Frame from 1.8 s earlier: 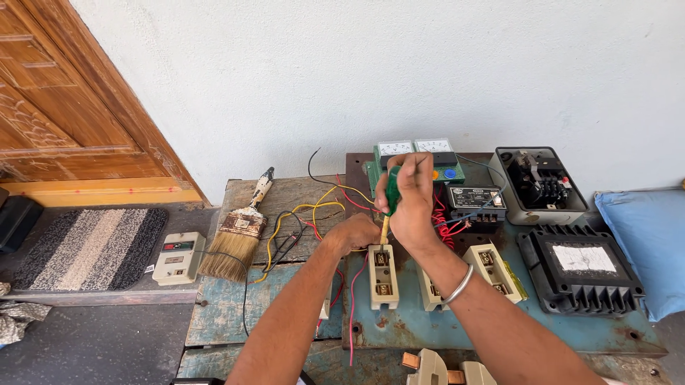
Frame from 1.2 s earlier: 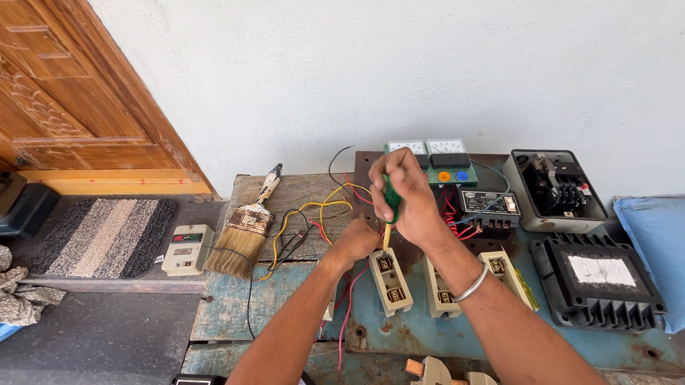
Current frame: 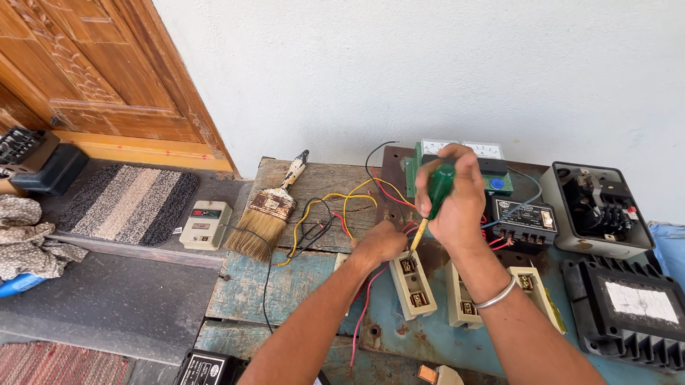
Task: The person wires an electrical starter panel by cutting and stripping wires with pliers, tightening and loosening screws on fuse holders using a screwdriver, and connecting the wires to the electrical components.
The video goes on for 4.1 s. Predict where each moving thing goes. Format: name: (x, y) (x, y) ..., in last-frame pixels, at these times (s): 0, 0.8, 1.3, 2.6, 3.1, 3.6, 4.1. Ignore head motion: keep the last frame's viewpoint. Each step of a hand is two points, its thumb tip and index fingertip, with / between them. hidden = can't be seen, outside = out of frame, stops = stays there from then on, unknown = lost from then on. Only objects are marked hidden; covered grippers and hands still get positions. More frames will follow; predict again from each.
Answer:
green-handled screwdriver with yellow shaft: (430, 212) (434, 217) (421, 214) (493, 246) (480, 328) (465, 322) (501, 272)
red and pink wires: (409, 228) (411, 228) (409, 227) (417, 231) (415, 223) (433, 217) (424, 219)
left hand: (399, 242)/(393, 240) (403, 240)/(397, 239) (394, 241)/(391, 240) (402, 249)/(397, 252) (404, 239)/(397, 247) (422, 235)/(414, 241) (419, 237)/(408, 238)
right hand: (475, 158)/(442, 158) (471, 171)/(455, 170) (464, 159)/(431, 170) (532, 218)/(513, 223) (407, 298)/(435, 275) (399, 284)/(433, 262) (477, 232)/(475, 243)

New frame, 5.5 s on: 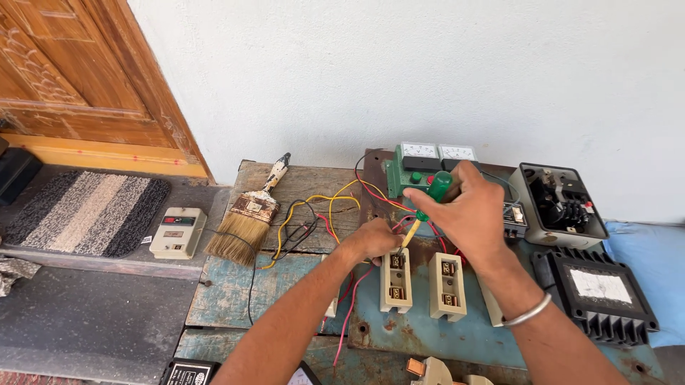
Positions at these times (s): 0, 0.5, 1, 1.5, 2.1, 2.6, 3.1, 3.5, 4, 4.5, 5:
green-handled screwdriver with yellow shaft: (422, 215) (431, 213) (432, 215) (428, 214) (412, 217) (436, 229) (427, 220) (423, 212) (423, 225) (425, 223) (454, 232)
red and pink wires: (402, 222) hidden hidden hidden (431, 259) stops
left hand: (404, 238)/(392, 251) (428, 227)/(432, 210) (431, 221)/(430, 204) (435, 223)/(434, 214) (435, 225)/(435, 222) (431, 237)/(429, 222) (394, 319)/(406, 239) (408, 313)/(399, 238) (405, 319)/(394, 245) (407, 324)/(392, 247) (408, 324)/(394, 248)
right hand: (410, 192)/(444, 192) (406, 194)/(449, 206) (420, 194)/(437, 184) (413, 185)/(423, 171) (409, 198)/(403, 176) (457, 168)/(467, 200) (431, 203)/(444, 209) (419, 171)/(423, 188) (434, 156)/(426, 191) (430, 151)/(431, 192) (503, 173)/(488, 217)

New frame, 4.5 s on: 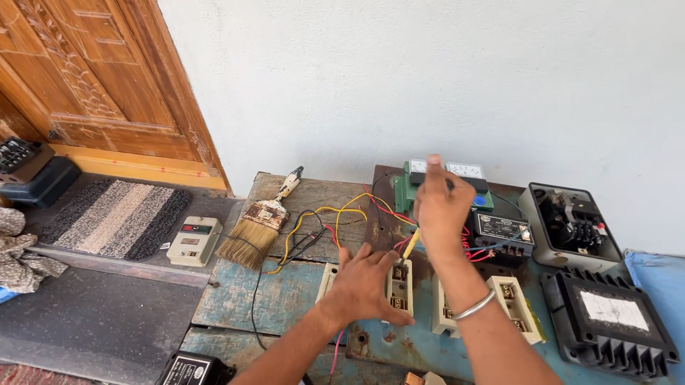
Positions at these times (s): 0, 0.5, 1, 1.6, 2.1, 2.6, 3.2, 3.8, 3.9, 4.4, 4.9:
green-handled screwdriver with yellow shaft: (420, 228) (442, 233) (447, 250) (445, 247) (423, 227) (412, 229) (415, 226) (415, 234) (412, 238) (404, 245) (412, 230)
left hand: (403, 327)/(393, 254) (405, 327)/(395, 255) (401, 329)/(398, 257) (402, 328)/(399, 255) (404, 328)/(396, 254) (413, 242)/(420, 242) (415, 245)/(415, 240) (416, 255)/(409, 248) (413, 258)/(409, 250) (402, 265)/(402, 260) (411, 261)/(409, 250)
right hand: (424, 161)/(425, 199) (484, 178)/(474, 220) (493, 197)/(482, 234) (493, 196)/(481, 233) (445, 185)/(436, 194) (412, 205)/(425, 181) (400, 204)/(409, 184) (414, 222)/(416, 197) (421, 220)/(419, 199) (413, 228)/(397, 214) (413, 209)/(412, 187)

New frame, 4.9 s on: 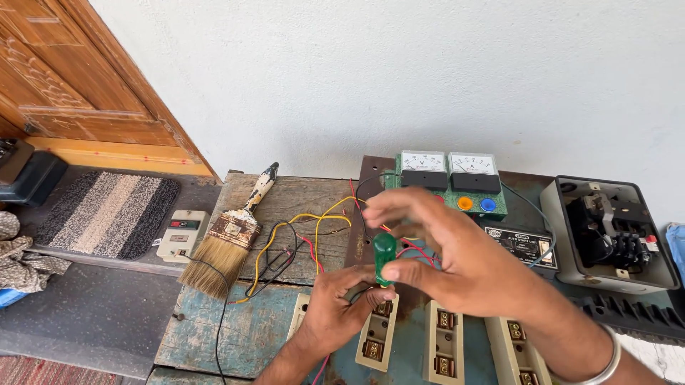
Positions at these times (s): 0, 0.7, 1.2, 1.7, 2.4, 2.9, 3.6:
green-handled screwdriver with yellow shaft: (385, 269) (409, 240) (425, 232) (456, 366) outside (589, 288) outside
cream ceramic fuse holder: (378, 332) (383, 302) (379, 302) (378, 314) (380, 322) (380, 322) (367, 299)
red and pink wires: (412, 249) (412, 249) (412, 249) (403, 247) (421, 250) (400, 255) (397, 242)
blue wire: (538, 258) (538, 258) (538, 258) (538, 258) (538, 258) (488, 307) (566, 371)
left hand: (390, 295)/(388, 280) (373, 348)/(386, 268) (382, 349)/(377, 260) (396, 263)/(387, 262) (417, 240)/(410, 247) (406, 193)/(396, 214) (379, 258)/(376, 254)
right hand: (374, 266)/(377, 226) (380, 214)/(377, 214) (425, 179)/(416, 183) (380, 374)/(375, 342) (404, 380)/(399, 357) (516, 281)/(505, 259) (585, 322)/(598, 309)

